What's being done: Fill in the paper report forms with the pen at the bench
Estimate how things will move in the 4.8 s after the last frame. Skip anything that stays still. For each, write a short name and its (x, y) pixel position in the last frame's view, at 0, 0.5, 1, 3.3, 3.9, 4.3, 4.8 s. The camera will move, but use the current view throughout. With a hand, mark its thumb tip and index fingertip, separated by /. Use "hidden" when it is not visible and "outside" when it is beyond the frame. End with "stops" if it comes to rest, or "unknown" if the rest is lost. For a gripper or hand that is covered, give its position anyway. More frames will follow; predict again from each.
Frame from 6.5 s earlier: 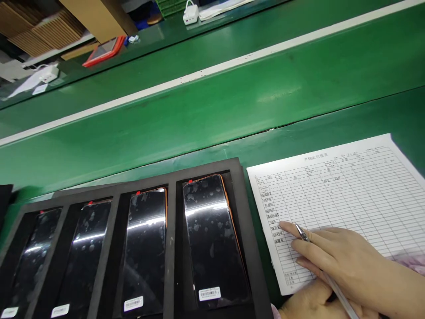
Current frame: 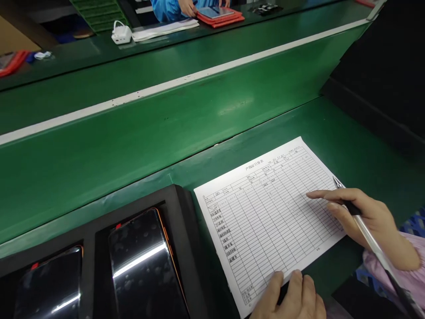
clear ballpoint pen with black grip: (372, 243) (371, 243) (384, 244) hidden hidden hidden hidden
right hand: (326, 200)/(320, 200) (325, 195)/(320, 196) (333, 190)/(326, 191) unknown

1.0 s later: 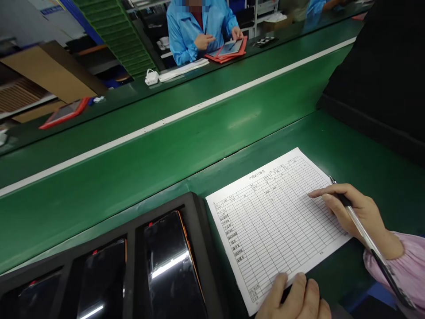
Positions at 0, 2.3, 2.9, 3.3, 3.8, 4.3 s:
clear ballpoint pen with black grip: (367, 239) hidden hidden outside outside outside

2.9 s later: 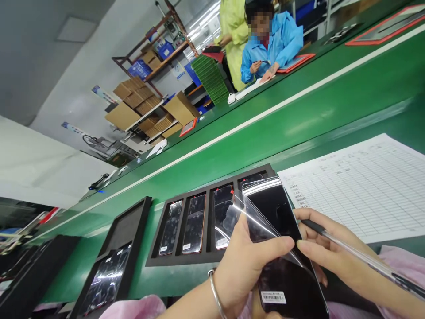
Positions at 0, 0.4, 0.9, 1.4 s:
clear ballpoint pen with black grip: (359, 254) (372, 257) (374, 250) (376, 252)
phone screen with peeled protective film: (282, 248) (295, 244) (302, 240) (302, 242)
left hand: (300, 240)/(279, 209) (316, 248)/(293, 215) (282, 238)/(276, 207) (267, 221)/(260, 205)
right hand: (289, 239)/(282, 220) (306, 241)/(291, 221) (309, 232)/(294, 215) (310, 236)/(294, 218)

